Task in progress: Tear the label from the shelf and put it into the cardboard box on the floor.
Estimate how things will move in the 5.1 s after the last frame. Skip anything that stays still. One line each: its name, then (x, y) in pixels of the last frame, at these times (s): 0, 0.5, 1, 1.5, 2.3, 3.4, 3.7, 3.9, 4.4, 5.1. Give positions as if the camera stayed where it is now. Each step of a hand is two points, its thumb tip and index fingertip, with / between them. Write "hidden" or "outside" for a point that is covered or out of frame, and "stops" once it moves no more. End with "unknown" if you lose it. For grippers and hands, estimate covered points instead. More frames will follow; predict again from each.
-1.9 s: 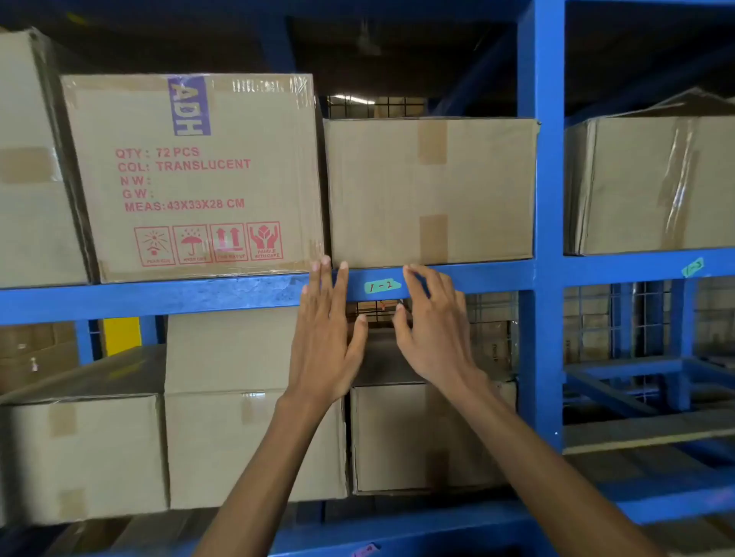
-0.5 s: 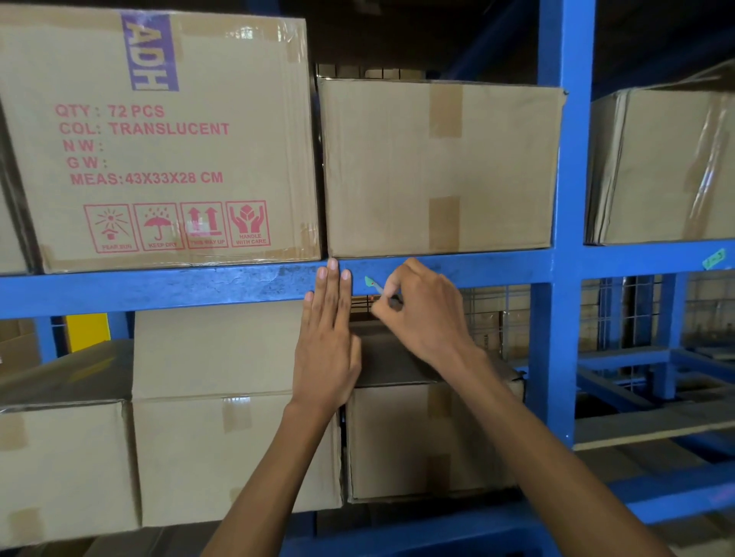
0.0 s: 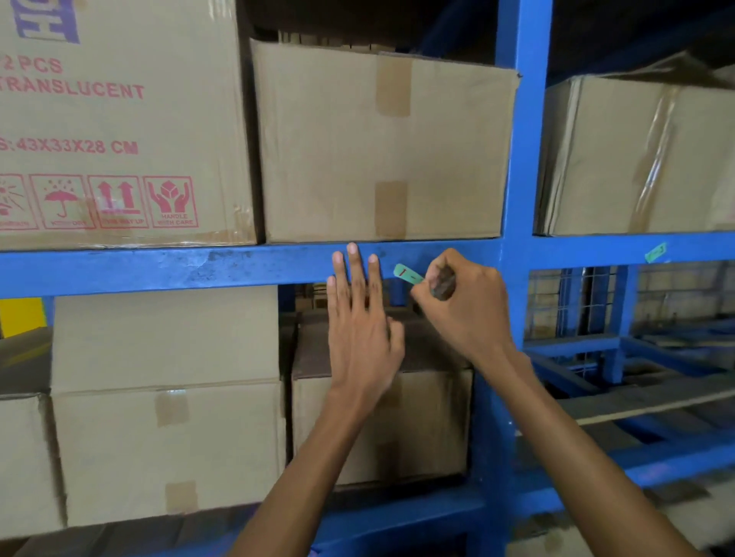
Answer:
green label: (408, 274) (544, 303) (558, 385) outside outside outside stops
left hand: (387, 318)/(366, 253) (513, 311)/(503, 255) (516, 362)/(510, 309) (516, 541)/(501, 483) outside outside outside outside outside outside
right hand: (421, 286)/(434, 284) (561, 311)/(571, 315) (578, 392)/(582, 391) outside outside outside outside outside outside outside/(324, 553)

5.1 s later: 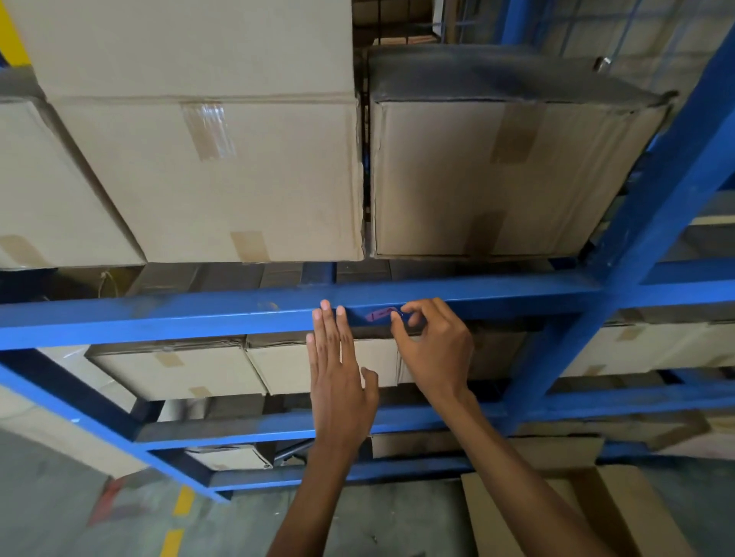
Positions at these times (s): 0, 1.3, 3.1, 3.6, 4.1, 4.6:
purple label: (380, 314) (571, 337) (548, 512) (541, 536) (544, 553) (544, 553)
left hand: (359, 373)/(332, 310) (522, 366)/(489, 298) (514, 469)/(500, 435) unknown
right hand: (397, 316)/(406, 310) (587, 347)/(598, 353) (549, 514)/(560, 517) (547, 535)/(557, 550) (557, 549)/(566, 550) (593, 545)/(599, 535)

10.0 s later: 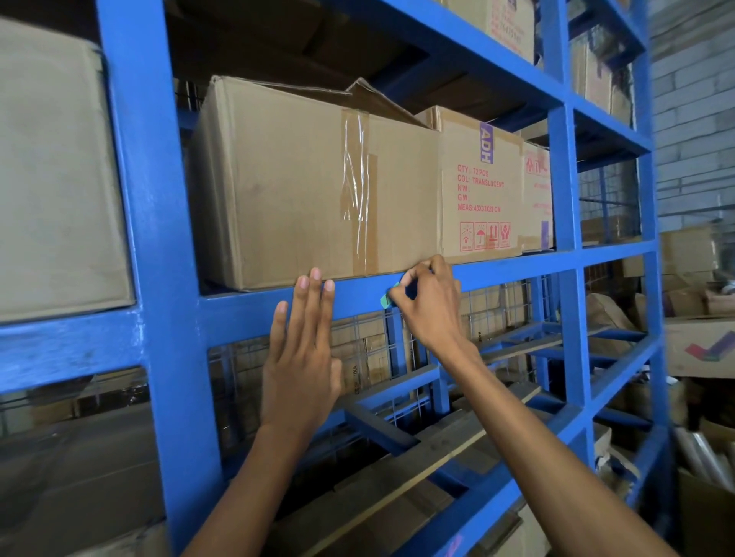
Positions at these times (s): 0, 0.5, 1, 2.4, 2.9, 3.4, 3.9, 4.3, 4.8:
green label: (388, 299) (388, 296) (361, 319) outside outside outside outside outside hidden
left hand: (323, 354)/(320, 282) (319, 357)/(321, 283) (315, 374)/(301, 294) outside outside outside outside outside outside
right hand: (395, 288)/(401, 290) (399, 293)/(399, 283) (376, 318)/(375, 306) outside outside outside outside outside outside

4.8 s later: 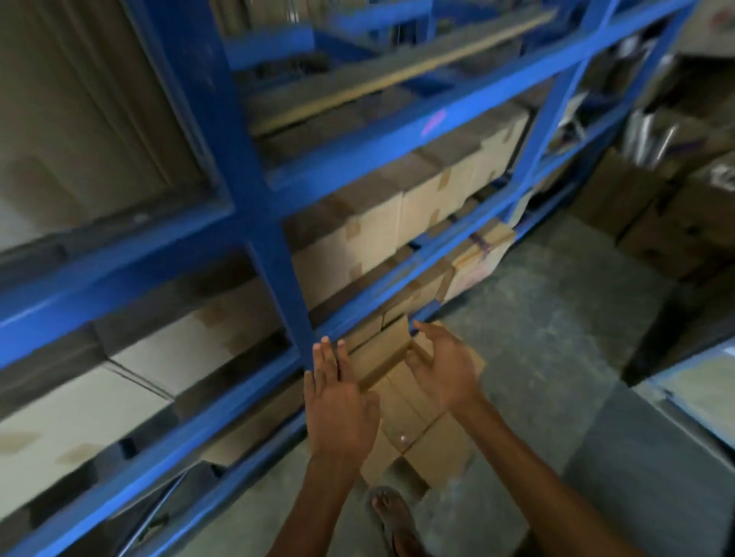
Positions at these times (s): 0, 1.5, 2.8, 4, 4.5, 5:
purple label: (434, 122) (434, 122) (433, 122) (431, 162) (353, 192) (334, 265)
left hand: (369, 382)/(334, 334) (413, 184)/(394, 122) (407, 188)/(393, 128) (394, 204)/(380, 140) (325, 250)/(290, 179) (315, 297)/(274, 241)
right hand: (410, 354)/(417, 324) (444, 138)/(453, 103) (444, 118)/(447, 109) (444, 165)/(444, 157) (368, 186)/(367, 179) (346, 257)/(346, 255)

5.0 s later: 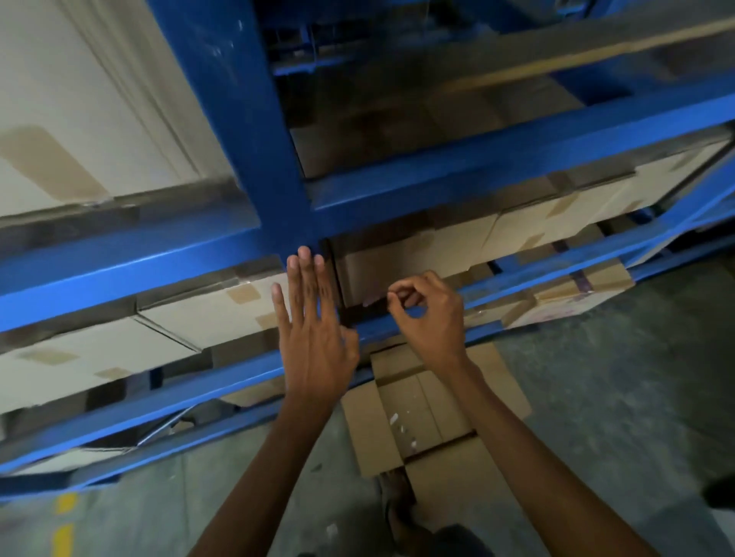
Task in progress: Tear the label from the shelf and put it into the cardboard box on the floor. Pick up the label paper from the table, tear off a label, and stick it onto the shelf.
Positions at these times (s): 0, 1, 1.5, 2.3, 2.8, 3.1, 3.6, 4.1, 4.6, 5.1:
purple label: (376, 297) (393, 419) (413, 409) (405, 406) (405, 406) hidden hidden hidden hidden hidden
left hand: (343, 327)/(310, 258) (353, 404)/(339, 367) (362, 397)/(342, 372) (383, 422)/(370, 385) (418, 511)/(422, 467) outside outside outside outside outside
right hand: (394, 292)/(395, 290) (391, 413)/(397, 428) (411, 409)/(414, 418) (416, 442)/(423, 438) outside/(482, 543) outside outside outside outside unknown

